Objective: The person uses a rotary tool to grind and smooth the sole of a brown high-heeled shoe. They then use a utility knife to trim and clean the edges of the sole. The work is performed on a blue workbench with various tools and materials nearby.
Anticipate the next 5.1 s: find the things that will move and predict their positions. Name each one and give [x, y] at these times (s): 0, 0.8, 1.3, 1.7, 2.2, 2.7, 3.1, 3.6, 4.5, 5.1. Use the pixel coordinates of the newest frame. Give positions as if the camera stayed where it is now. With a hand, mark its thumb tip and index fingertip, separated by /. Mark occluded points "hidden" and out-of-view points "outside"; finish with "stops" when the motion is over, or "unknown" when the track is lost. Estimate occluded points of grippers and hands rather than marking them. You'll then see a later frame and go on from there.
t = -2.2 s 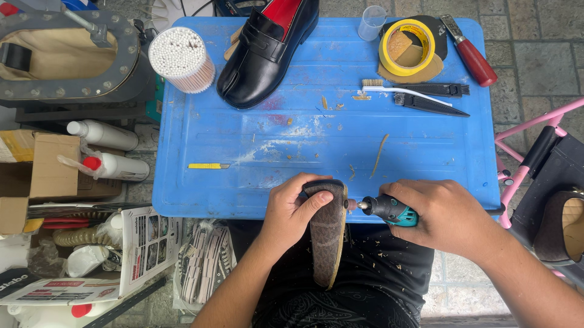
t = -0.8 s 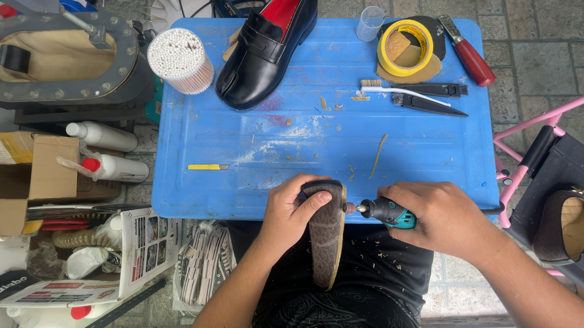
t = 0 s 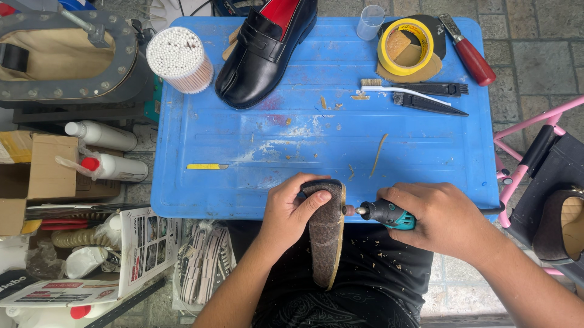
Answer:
brown patterned shoe with gold buckle: [326, 232] [326, 232] [326, 232] [325, 232] [325, 232] [326, 232] [337, 223] [342, 221] [312, 91] [303, 80]
teal rotary tool: [397, 217] [397, 216] [397, 218] [395, 221] [396, 213] [399, 219] [424, 165] [394, 154] [411, 145] [414, 147]
left hand: [330, 194]/[328, 182] [330, 193]/[328, 182] [329, 193]/[327, 182] [329, 193]/[327, 182] [329, 193]/[327, 182] [328, 192]/[328, 181] [364, 220]/[345, 190] [377, 226]/[349, 182] [336, 117]/[295, 78] [312, 111]/[268, 85]
right hand: [395, 234]/[378, 194] [394, 232]/[376, 192] [392, 233]/[375, 194] [394, 237]/[373, 198] [394, 231]/[377, 190] [397, 236]/[378, 196] [396, 155]/[396, 136] [378, 128]/[374, 123] [396, 167]/[397, 126] [400, 177]/[397, 138]

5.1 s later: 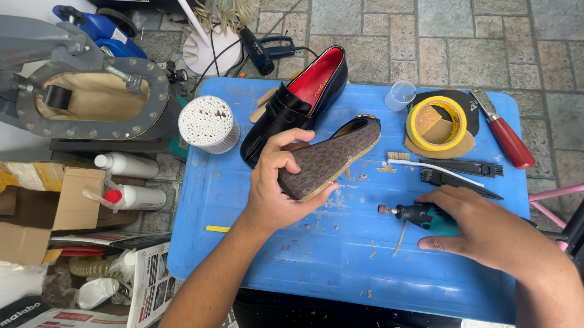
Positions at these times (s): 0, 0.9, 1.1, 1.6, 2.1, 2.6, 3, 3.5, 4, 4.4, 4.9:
brown patterned shoe with gold buckle: [330, 159] [360, 146] [374, 135] [369, 144] [249, 114] [238, 126] [145, 127] [140, 150] [274, 179] [358, 212] [207, 228]
teal rotary tool: [440, 219] [459, 224] stops
left hand: [336, 186]/[294, 165] [354, 221]/[341, 199] [367, 222]/[348, 208] [383, 198]/[344, 142] [299, 161]/[260, 114] [255, 154]/[245, 125] [139, 141]/[163, 118] [169, 157]/[176, 127] [292, 216]/[287, 179] [360, 246]/[344, 206] [214, 114]/[182, 99]
right hand: [423, 248]/[421, 204] [354, 232]/[381, 171] [382, 219]/[397, 174] [415, 220]/[416, 187] [431, 177]/[428, 164] [466, 245]/[453, 197] [464, 258]/[468, 212] [231, 261]/[224, 232] [320, 252]/[312, 238] [394, 276]/[396, 267] unknown

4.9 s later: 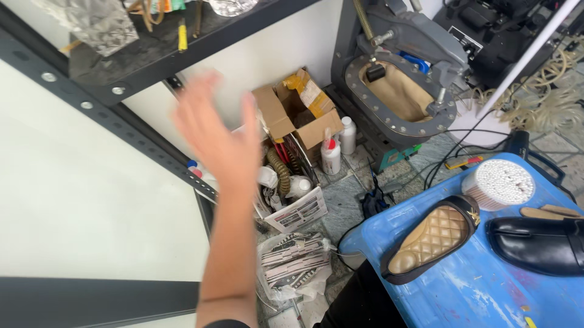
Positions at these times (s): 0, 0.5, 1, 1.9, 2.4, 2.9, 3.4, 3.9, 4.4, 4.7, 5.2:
brown patterned shoe with gold buckle: [432, 239] [432, 239] [432, 239] [432, 239] [432, 239] [432, 239] [234, 230] [366, 158] [393, 161] [375, 143] [368, 157]
teal rotary tool: [511, 252] [511, 252] [511, 252] [511, 252] [511, 252] [511, 252] [511, 252] [494, 226] [545, 258] stops
yellow-wrapped knife blade: [530, 323] [530, 323] [365, 235] [397, 192] [397, 193] [398, 196] [399, 199] [399, 199] hidden hidden hidden
yellow-wrapped knife blade: [182, 35] [192, 82] [327, 209] [356, 204] [361, 205] [400, 205] [448, 214] [501, 223] [483, 223] [456, 219] [453, 250]
left hand: [248, 100]/[216, 81] [182, 104]/[177, 97] [314, 216]/[306, 224] [354, 214]/[352, 201] [360, 215]/[355, 202] [326, 256]/[288, 223] [230, 279]/[223, 269] [360, 187]/[377, 190] [416, 217]/[418, 203] [424, 212]/[426, 190] [415, 225]/[414, 196]

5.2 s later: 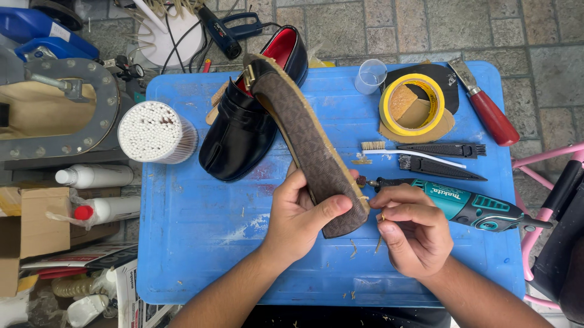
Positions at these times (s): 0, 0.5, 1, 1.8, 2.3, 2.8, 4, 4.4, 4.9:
brown patterned shoe with gold buckle: [308, 146] [322, 140] [323, 140] [322, 140] [320, 141] stops
yellow-wrapped knife blade: [381, 217] [384, 203] [383, 203] [382, 204] [380, 204] [381, 204] hidden hidden hidden
left hand: [346, 201]/[342, 174] [351, 183]/[354, 163] [351, 183]/[352, 165] [352, 186]/[352, 169] [351, 188]/[351, 169] [352, 190]/[353, 171] [356, 191]/[354, 172] [357, 193]/[353, 176] [360, 197]/[354, 176]
right hand: [381, 221]/[392, 209] [386, 209]/[398, 200] stops

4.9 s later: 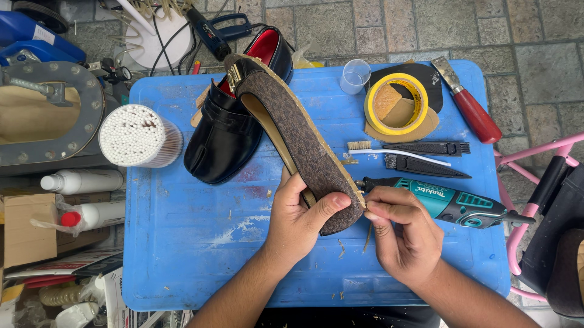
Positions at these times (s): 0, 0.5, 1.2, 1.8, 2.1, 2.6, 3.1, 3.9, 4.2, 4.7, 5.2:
brown patterned shoe with gold buckle: [297, 143] [296, 144] [295, 145] [295, 144] [295, 145] [295, 145] [295, 145] [295, 143] [295, 143] [312, 146] [317, 149]
left hand: [345, 200]/[339, 179] [347, 201]/[341, 183] [349, 206]/[341, 184] [351, 208]/[345, 187] [352, 209]/[345, 186] [352, 210]/[345, 187] [354, 211]/[345, 187] [355, 215]/[346, 189] [356, 215]/[345, 190] [371, 225]/[361, 194] [357, 222]/[357, 193]
right hand: [368, 211]/[376, 206] [368, 211]/[376, 206] [368, 211]/[377, 207] [368, 211]/[376, 206] [369, 212]/[377, 207] [369, 211]/[378, 207] [369, 211]/[378, 207] [369, 211]/[378, 207] [368, 211]/[379, 207] [379, 207]/[387, 201] [378, 211]/[383, 198]

